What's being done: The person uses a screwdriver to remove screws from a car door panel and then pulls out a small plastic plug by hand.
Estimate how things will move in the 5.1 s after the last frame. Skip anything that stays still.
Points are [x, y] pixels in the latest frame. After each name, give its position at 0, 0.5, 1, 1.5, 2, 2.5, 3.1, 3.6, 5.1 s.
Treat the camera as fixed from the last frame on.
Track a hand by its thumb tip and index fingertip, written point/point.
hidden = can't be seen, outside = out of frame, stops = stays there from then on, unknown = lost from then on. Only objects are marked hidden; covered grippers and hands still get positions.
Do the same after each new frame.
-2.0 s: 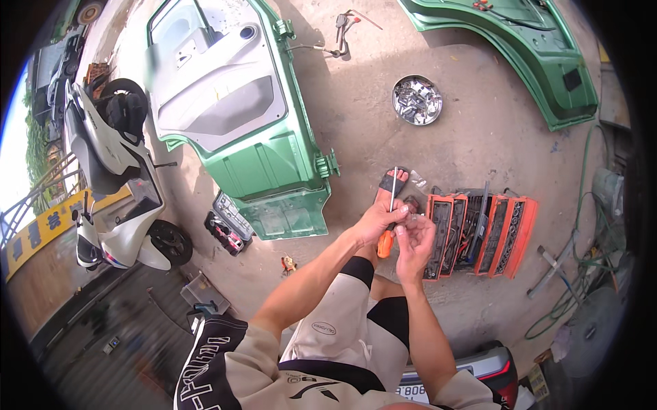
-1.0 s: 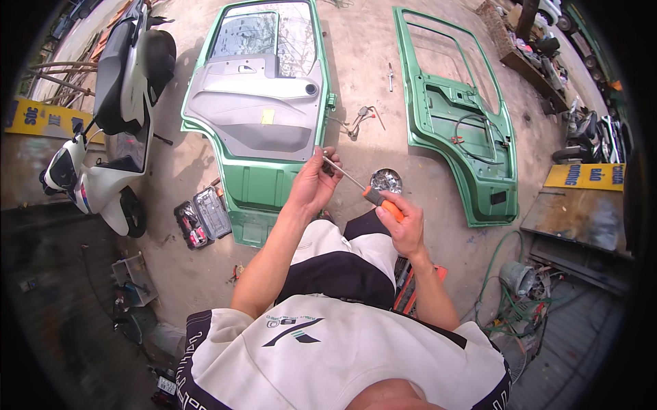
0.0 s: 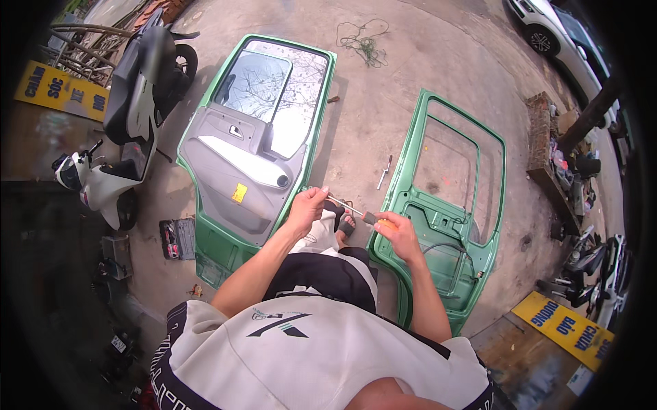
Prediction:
orange-handled screwdriver: [365, 216] [404, 109] [372, 21] outside outside outside [188, 29] [193, 83] [199, 107]
left hand: [324, 186]/[321, 200] [370, 81]/[375, 91] [340, 18]/[347, 23] outside outside [226, 1]/outside [198, 42]/[202, 36] [205, 94]/[206, 90] [201, 108]/[198, 106]
right hand: [374, 225]/[374, 217] [411, 116]/[411, 111] [382, 20]/[381, 20] outside outside outside [182, 19]/[180, 25] [184, 77]/[184, 82] [199, 104]/[198, 107]

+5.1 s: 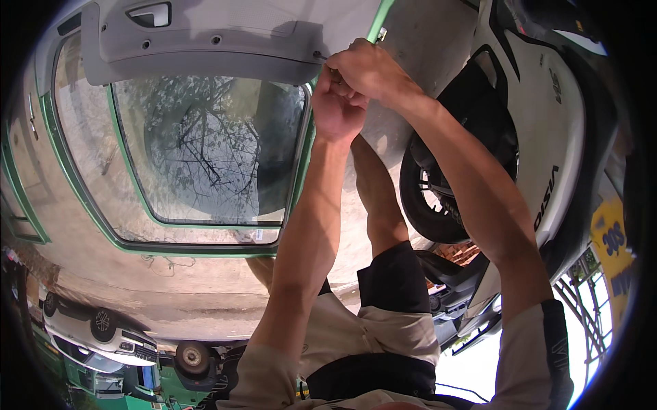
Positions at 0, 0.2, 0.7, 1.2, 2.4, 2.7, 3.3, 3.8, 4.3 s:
orange-handled screwdriver: [335, 67] [343, 65] [335, 71] [335, 70] [332, 58] [351, 60] [343, 56] [344, 59] [359, 54]
small dark screw: [317, 54] [325, 54] [333, 48] [318, 54] [310, 55] [322, 58] [312, 59] [314, 60] [332, 52]
left hand: [329, 66]/[338, 72] [334, 67]/[352, 70] [322, 73]/[347, 60] [335, 78]/[349, 66] [316, 56]/[337, 61] [336, 55]/[343, 64] [340, 51]/[342, 54] [333, 55]/[335, 62] [346, 51]/[341, 63]
right hand: [334, 76]/[344, 70] [342, 72]/[351, 75] [336, 82]/[356, 75] [350, 90]/[346, 69] [331, 59]/[352, 65] [348, 65]/[356, 67] [360, 71]/[370, 63] [353, 80]/[347, 62] [356, 53]/[364, 62]

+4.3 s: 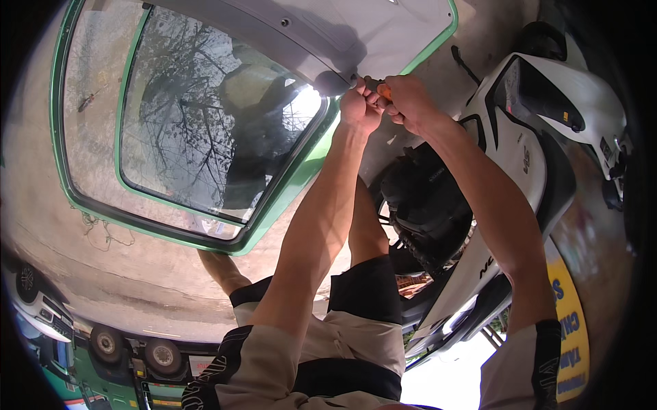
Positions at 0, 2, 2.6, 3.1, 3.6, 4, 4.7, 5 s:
orange-handled screwdriver: [374, 86] [352, 86] [358, 90] [360, 85] [358, 85] [358, 84] [346, 90] [344, 90]
small dark screw: [354, 77] hidden [346, 77] [345, 76] [345, 77] [344, 73] [334, 78] [335, 77]
left hand: [360, 80]/[354, 88] [345, 77]/[349, 86] [348, 80]/[351, 85] [350, 76]/[364, 86] [354, 80]/[369, 76] [358, 78]/[366, 86] [347, 82]/[344, 85] [352, 83]/[348, 84]
right hand: [374, 85]/[376, 94] [360, 97]/[377, 95] [366, 109]/[367, 101] [369, 84]/[369, 92] [361, 95]/[359, 80] [367, 91]/[363, 93] [342, 85]/[340, 93] [352, 83]/[346, 87]

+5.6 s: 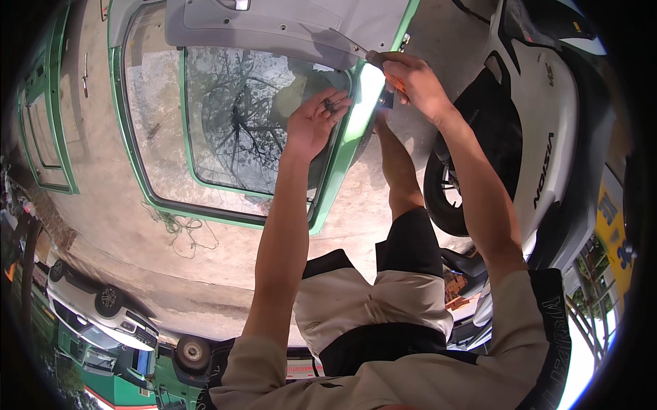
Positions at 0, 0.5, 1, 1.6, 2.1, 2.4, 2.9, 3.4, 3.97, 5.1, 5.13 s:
orange-handled screwdriver: [372, 56] [300, 182] [297, 125] [331, 69] [331, 53] [337, 33] [314, 43] [302, 38] [302, 32] [298, 26] [298, 26]
bunch of small dark screws: [328, 106] [235, 163] [253, 105] [274, 51] [272, 56] hidden hidden hidden hidden hidden hidden
small dark screw: hidden hidden [257, 99] [284, 47] [284, 52] [297, 41] [289, 42] [287, 33] [282, 27] [274, 21] [274, 21]
left hand: [316, 96]/[333, 92] [224, 160]/[233, 149] [252, 106]/[255, 105] [277, 50]/[280, 40] [282, 56]/[284, 47] [289, 45]/[290, 39] [283, 43]/[289, 43] [285, 36]/[293, 36] stops
right hand: [382, 72]/[374, 73] [310, 197]/[301, 179] [309, 144]/[302, 127] [344, 77]/[342, 66] [352, 61]/[362, 45] [343, 38]/[349, 25] [307, 49]/[307, 37] [295, 47]/[293, 31] [296, 41]/[295, 22] [290, 34]/[293, 19] [290, 33]/[292, 19]

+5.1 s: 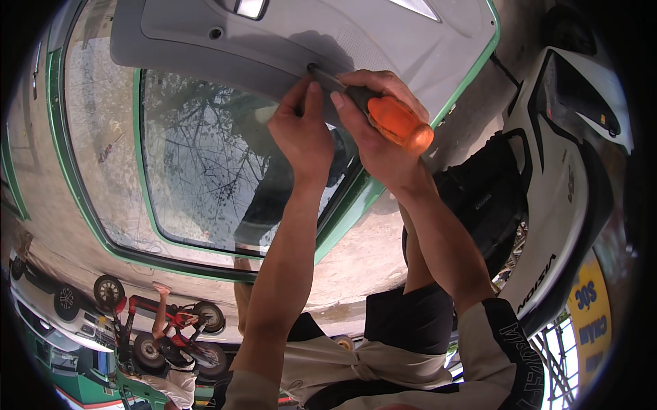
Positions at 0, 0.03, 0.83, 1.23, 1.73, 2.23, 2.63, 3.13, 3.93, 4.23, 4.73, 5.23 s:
orange-handled screwdriver: [357, 96] [357, 96] [366, 95] [347, 86] [346, 78] [343, 82] [345, 94] [343, 93] [359, 94] [357, 66] [345, 83] [348, 85]
left hand: [314, 86]/[312, 78] [314, 86]/[312, 78] [298, 95]/[297, 88] [299, 99]/[298, 90] [304, 98]/[302, 90] [305, 101]/[306, 96] [305, 103]/[308, 104] [307, 107]/[309, 100] [284, 127]/[286, 121] [288, 129]/[291, 126] [291, 131]/[292, 129] [292, 122]/[296, 121]
right hand: [335, 103]/[352, 80] [335, 102]/[352, 80] [344, 100]/[365, 79] [326, 97]/[347, 74] [325, 86]/[347, 66] [328, 88]/[343, 70] [324, 95]/[341, 78] [325, 92]/[337, 76] [340, 101]/[363, 83] [336, 74]/[361, 58] [330, 88]/[350, 71] [330, 91]/[353, 74]

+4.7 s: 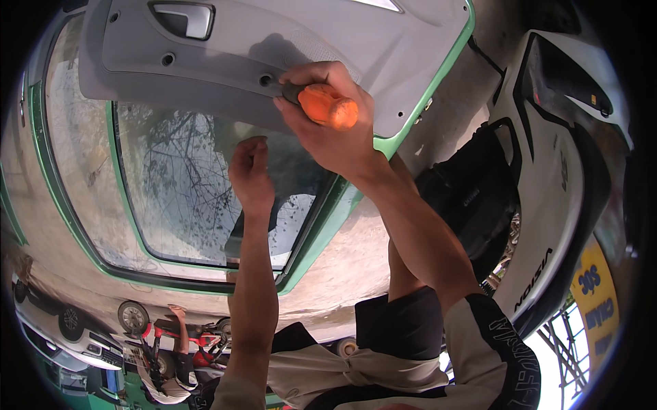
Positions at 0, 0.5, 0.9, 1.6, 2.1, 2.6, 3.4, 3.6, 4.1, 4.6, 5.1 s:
orange-handled screwdriver: [296, 94] [298, 96] [291, 94] [300, 97] [342, 112] [334, 127] [290, 173] [295, 164] [338, 106] [317, 88] [296, 95]
bunch of small dark screws: hidden hidden hidden hidden [246, 144] [233, 148] [225, 160] [226, 157] [226, 157] hidden hidden
left hand: [260, 145]/[263, 143] [258, 137]/[262, 135] [267, 128]/[270, 125] [258, 127]/[255, 116] [256, 144]/[247, 127] [242, 146]/[231, 134] [238, 155]/[229, 144] [238, 158]/[227, 147] [240, 137]/[229, 128] [279, 92]/[236, 74] [265, 61]/[274, 31]
right hand: [282, 101]/[299, 81] [282, 104]/[300, 84] [278, 104]/[294, 83] [290, 103]/[303, 84] [321, 119]/[352, 99] [318, 124]/[332, 117] [278, 171]/[289, 157] [283, 165]/[293, 153] [329, 106]/[335, 99] [295, 91]/[313, 70] [307, 58]/[304, 57]

